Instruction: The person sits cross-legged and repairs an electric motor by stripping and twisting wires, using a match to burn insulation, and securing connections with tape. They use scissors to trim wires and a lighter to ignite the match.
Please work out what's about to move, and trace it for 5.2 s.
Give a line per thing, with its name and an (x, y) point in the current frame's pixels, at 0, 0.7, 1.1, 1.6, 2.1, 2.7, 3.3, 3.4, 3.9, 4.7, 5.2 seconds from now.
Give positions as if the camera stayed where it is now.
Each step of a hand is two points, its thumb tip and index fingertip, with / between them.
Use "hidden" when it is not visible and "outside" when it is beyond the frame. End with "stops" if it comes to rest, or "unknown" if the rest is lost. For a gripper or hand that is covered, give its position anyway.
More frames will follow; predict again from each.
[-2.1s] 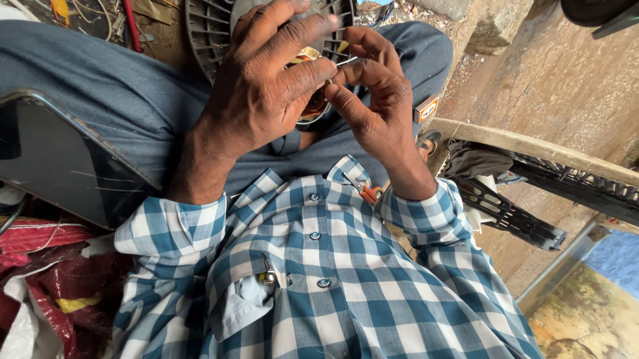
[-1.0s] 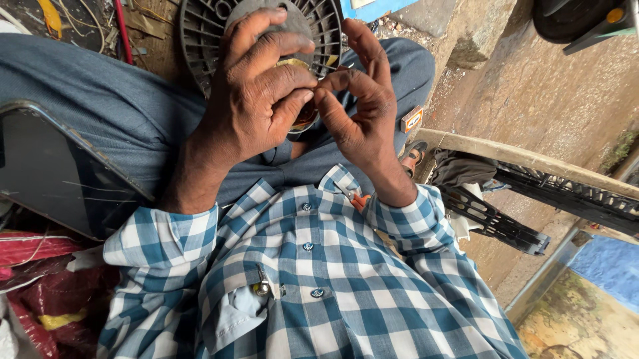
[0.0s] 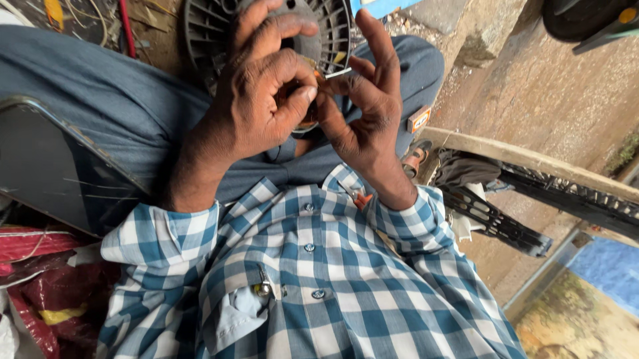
right hand: (319, 95)/(319, 82) (321, 111)/(320, 104) (317, 110)/(319, 107) (320, 105)/(319, 94) (316, 110)/(321, 95) (327, 95)/(324, 88) (321, 103)/(324, 93) (323, 99)/(325, 93) (326, 99)/(325, 99) (322, 94)/(329, 86) (322, 97)/(326, 89)

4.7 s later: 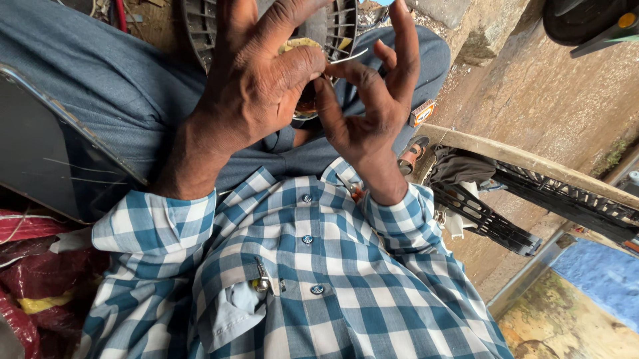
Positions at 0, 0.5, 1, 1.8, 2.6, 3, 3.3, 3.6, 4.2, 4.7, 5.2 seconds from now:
motor stator with copper windings and white leads: (304, 80) (304, 80) (305, 80) (304, 81) (304, 78) (304, 74) (301, 78) (303, 72) (311, 68) (311, 63) (310, 75)
left hand: (304, 67)/(306, 67) (311, 68)/(309, 68) (314, 72)/(309, 72) (308, 72)/(312, 69) (312, 118)/(307, 103) (307, 113)/(319, 105) (304, 116)/(318, 112) (317, 111)/(321, 108) (319, 98)/(331, 91) (318, 95)/(325, 90) (316, 65)/(337, 47)
right hand: (326, 79)/(334, 70) (326, 82)/(331, 74) (324, 85)/(328, 78) (325, 96)/(327, 90) (335, 131)/(340, 125) (314, 120)/(324, 109) (309, 124)/(316, 113) (309, 119)/(314, 106) (314, 97)/(320, 87) (317, 99)/(321, 93) (322, 86)/(331, 75)

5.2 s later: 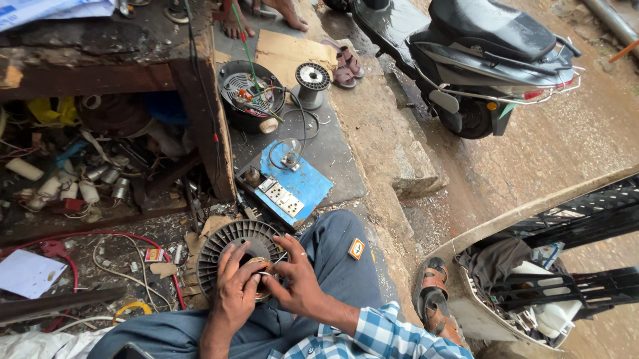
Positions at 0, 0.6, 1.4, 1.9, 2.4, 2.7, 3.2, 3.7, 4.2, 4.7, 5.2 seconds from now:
left hand: (257, 273)/(261, 259) (256, 265)/(257, 257) (256, 273)/(253, 269) stops

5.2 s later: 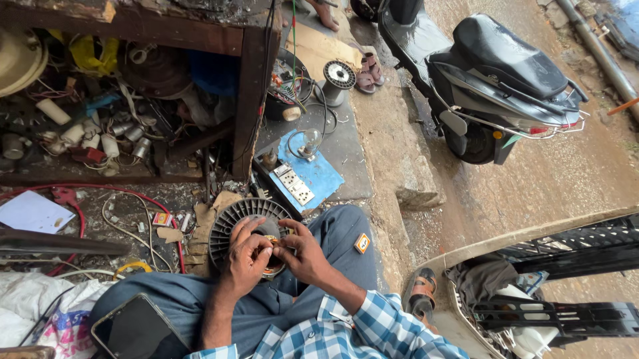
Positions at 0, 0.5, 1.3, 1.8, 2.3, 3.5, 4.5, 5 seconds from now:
left hand: (273, 242)/(271, 240) (272, 240)/(269, 237) (266, 252)/(263, 253) (267, 254)/(263, 258) (267, 255)/(263, 258) (267, 254)/(265, 257) (267, 252)/(265, 255) (277, 263)/(285, 253)
right hand: (275, 251)/(279, 249) (274, 251)/(274, 249) (278, 261)/(278, 253) (277, 261)/(276, 254) (278, 260)/(278, 255) (283, 261)/(282, 253) (277, 259)/(278, 252) (303, 272)/(303, 265)

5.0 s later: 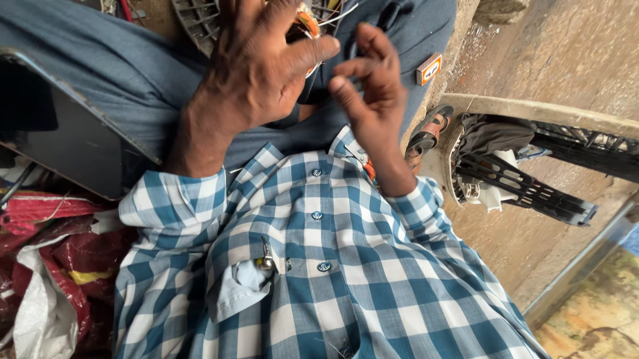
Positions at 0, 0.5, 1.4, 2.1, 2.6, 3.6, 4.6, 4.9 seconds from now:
motor stator with copper windings and white leads: (294, 42) (298, 30) (305, 18) (306, 29) (306, 35) stops
left hand: (302, 55)/(323, 44) (313, 70)/(315, 60) (334, 63)/(326, 50) (329, 57)/(316, 55) (328, 69)/(322, 67) (324, 74)/(315, 68) (300, 21)/(299, 17) (302, 16)/(306, 3)
right hand: (335, 81)/(339, 69) (313, 75)/(320, 66) (317, 61)/(327, 47) (315, 72)/(320, 63) (317, 81)/(321, 72) (314, 76)/(317, 72) (333, 55)/(338, 52) (334, 48)/(341, 37)

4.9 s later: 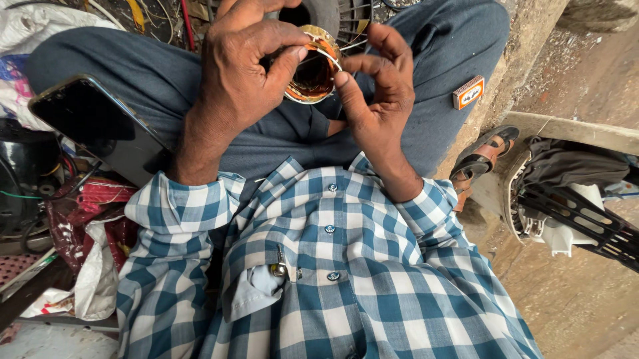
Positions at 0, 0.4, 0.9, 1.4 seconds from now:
left hand: (298, 48)/(300, 36) (304, 49)/(304, 44) (308, 41)/(306, 36) (313, 40)/(310, 40)
right hand: (336, 74)/(343, 64) (319, 58)/(324, 44) (323, 43)/(323, 39) (326, 55)/(328, 48)

